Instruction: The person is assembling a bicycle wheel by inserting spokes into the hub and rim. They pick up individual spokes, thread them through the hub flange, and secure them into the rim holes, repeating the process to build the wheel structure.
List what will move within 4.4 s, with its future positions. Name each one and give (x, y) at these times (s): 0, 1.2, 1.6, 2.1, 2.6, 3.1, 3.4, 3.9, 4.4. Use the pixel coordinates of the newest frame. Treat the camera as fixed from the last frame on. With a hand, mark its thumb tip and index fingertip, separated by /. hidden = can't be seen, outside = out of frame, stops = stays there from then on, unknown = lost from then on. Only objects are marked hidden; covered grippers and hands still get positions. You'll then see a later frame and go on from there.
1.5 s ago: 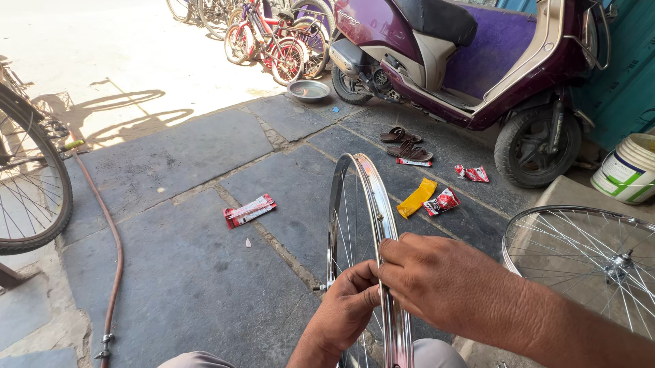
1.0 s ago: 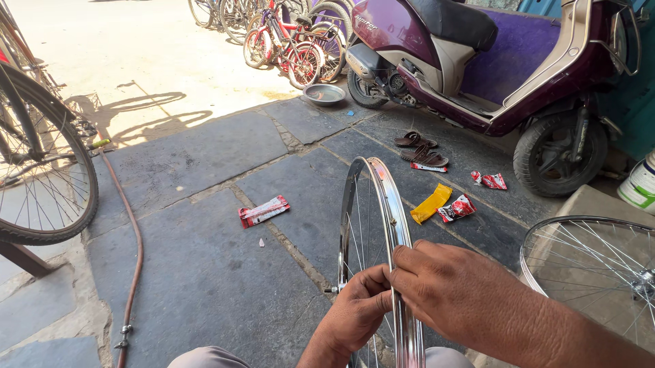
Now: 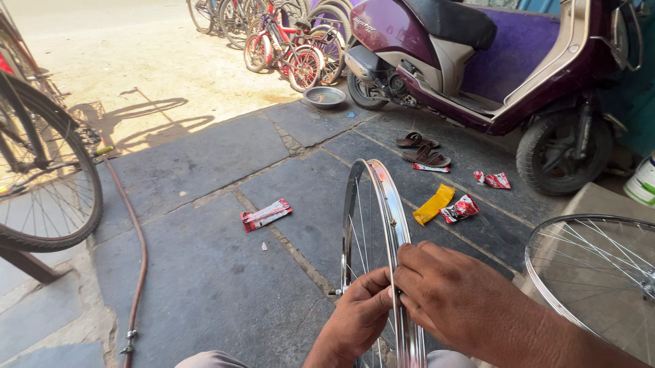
partly laced chrome bicycle wheel: (379, 276) (394, 278) (394, 273) (388, 275) (383, 281) (347, 265) (332, 264) (371, 291) (436, 331)
handful of steel spokes: hidden outside outside outside outside outside outside (553, 287) (571, 304)
left hand: (394, 286)/(409, 279) (375, 270)/(368, 241) (367, 273)/(362, 244) (354, 280)/(353, 251) (342, 284)/(341, 249) (329, 269)/(322, 271) (355, 292)/(354, 300) (378, 301)/(387, 318) (403, 307)/(399, 317)
right hand: (403, 307)/(407, 296) outside outside outside outside outside outside (564, 340)/(559, 334) outside/(604, 338)

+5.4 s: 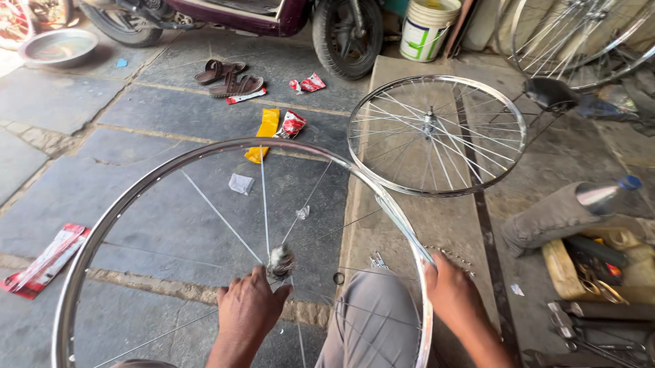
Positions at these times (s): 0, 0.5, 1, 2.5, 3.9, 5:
partly laced chrome bicycle wheel: (261, 281) (265, 275) (270, 270) stops
handful of steel spokes: (406, 233) (337, 231) (328, 202) (275, 178) (228, 180) (228, 180)
left hand: (284, 288)/(261, 278) (235, 255)/(281, 253) (295, 262)/(299, 269) (263, 250)/(271, 253) (238, 248)/(247, 256) (233, 246)/(245, 241)
right hand: (426, 265)/(432, 257) (329, 245)/(315, 243) (313, 236)/(298, 234) (319, 236)/(319, 234) (329, 229)/(329, 226) (342, 214)/(339, 215)

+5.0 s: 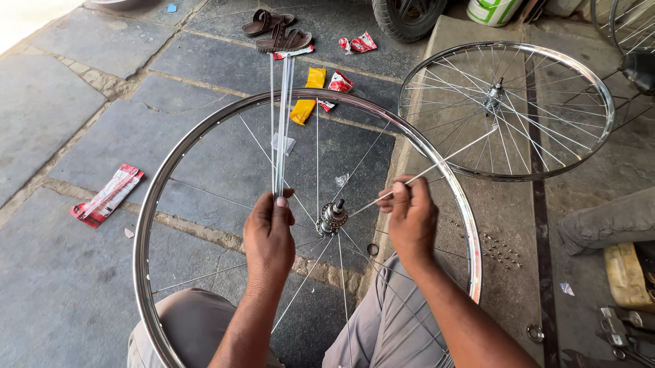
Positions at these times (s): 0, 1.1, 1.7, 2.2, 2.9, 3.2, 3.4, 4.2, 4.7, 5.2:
handful of steel spokes: (281, 131) (293, 128) (309, 127) (307, 135) (298, 126) (299, 126) (305, 122) (269, 118) (291, 113) (310, 126)
single steel spoke: (420, 175) (373, 186) hidden hidden hidden hidden hidden hidden hidden hidden
single steel spoke: hidden hidden hidden (413, 174) (364, 192) (358, 188) hidden hidden hidden hidden
left hand: (281, 200)/(292, 196) (293, 201)/(299, 195) (299, 200)/(304, 200) (294, 200)/(302, 201) (290, 199)/(296, 187) (291, 198)/(296, 191) (295, 200)/(300, 197) (274, 195)/(281, 180) (285, 195)/(292, 183) (293, 200)/(301, 194)
right hand: (397, 182)/(393, 182) (355, 210)/(355, 207) (340, 229)/(346, 214) (360, 198)/(359, 199) (334, 212)/(337, 209) (330, 214)/(333, 210) (333, 224)/(338, 214) (319, 199)/(323, 194) (318, 207)/(323, 201) (330, 174)/(327, 176)

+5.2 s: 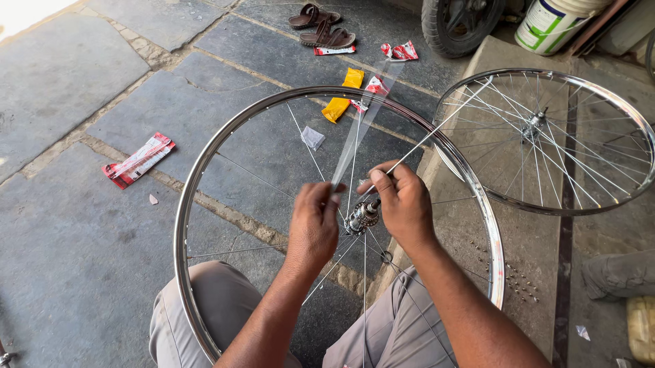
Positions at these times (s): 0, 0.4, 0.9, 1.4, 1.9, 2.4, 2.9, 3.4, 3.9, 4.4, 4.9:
handful of steel spokes: (361, 125) (325, 117) (346, 116) (303, 110) (312, 110) (317, 117) (383, 137) (399, 142) (370, 120) (366, 112) (451, 111)
single steel spoke: (428, 136) (385, 158) hidden hidden hidden hidden hidden hidden hidden hidden hidden
single steel spoke: hidden hidden hidden (436, 142) (427, 155) (423, 157) hidden hidden hidden hidden hidden
single steel spoke: hidden hidden hidden hidden hidden hidden hidden (439, 169) (419, 157) (378, 183) hidden
left hand: (333, 194)/(340, 190) (316, 190)/(318, 170) (328, 191)/(335, 187) (302, 185)/(306, 189) (310, 183)/(314, 184) (310, 184)/(318, 180) (349, 201)/(357, 198) (366, 199)/(379, 194) (355, 187)/(366, 195) (350, 184)/(360, 190) (392, 211)/(385, 202)
right hand: (374, 174)/(369, 176) (355, 188)/(357, 187) (365, 188)/(369, 176) (406, 160)/(406, 157) (394, 175)/(394, 174) (391, 179)/(389, 178) (391, 183)/(382, 182) (419, 180)/(412, 179) (394, 177)/(392, 176) (383, 207)/(375, 193) (425, 168)/(419, 163)

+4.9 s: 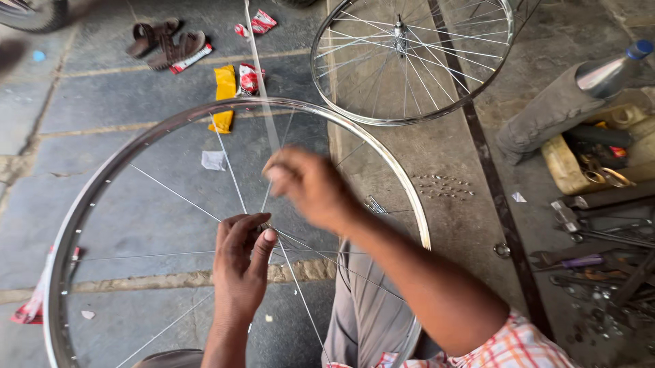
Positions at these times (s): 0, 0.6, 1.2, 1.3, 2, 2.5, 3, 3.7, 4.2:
partly laced chrome bicycle wheel: (251, 247) (246, 253) (241, 233) (228, 223) (187, 213) (160, 239) (193, 225) (171, 239) (171, 241)
left hand: (272, 230)/(268, 220) (280, 233)/(272, 225) (214, 266)/(187, 239) (159, 297)/(130, 270) outside outside/(128, 366) (199, 364)/(153, 344) (189, 361)/(152, 345) outside/(146, 356)
right hand: (275, 172)/(273, 166) (430, 236)/(431, 242) (395, 173)/(387, 164) (406, 159)/(394, 142) (258, 240)/(270, 192) (213, 283)/(204, 274) (239, 248)/(241, 215) (246, 242)/(257, 223) (249, 226)/(249, 216)

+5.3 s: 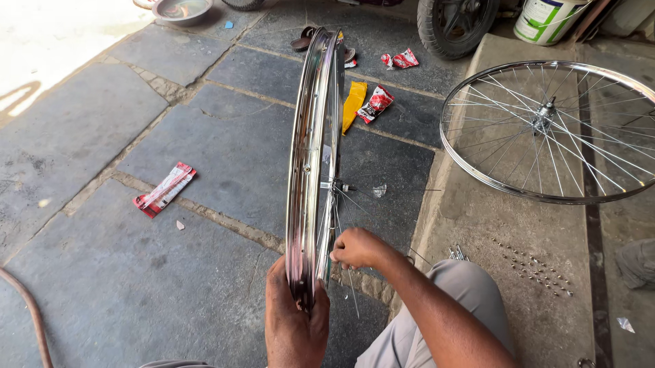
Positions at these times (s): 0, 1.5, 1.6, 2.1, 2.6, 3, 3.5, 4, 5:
partly laced chrome bicycle wheel: (315, 186) (306, 189) (310, 201) (301, 232) (284, 233) (275, 244) (258, 249) (274, 240) (273, 236)
left hand: (314, 284)/(291, 252) (297, 264)/(284, 253) (308, 226)/(290, 214) (304, 110)/(306, 128) (250, 127)/(264, 147) (260, 117)/(271, 135) (205, 139)/(239, 146) (255, 214)/(274, 202) (252, 288)/(256, 242)
right hand: (336, 255)/(343, 257) (328, 198)/(325, 193) (343, 171)/(330, 183) (322, 185)/(325, 180) (297, 209)/(301, 201) (274, 229)/(275, 221) (274, 218)/(283, 192) (292, 194)/(298, 193) (274, 178)/(275, 158)

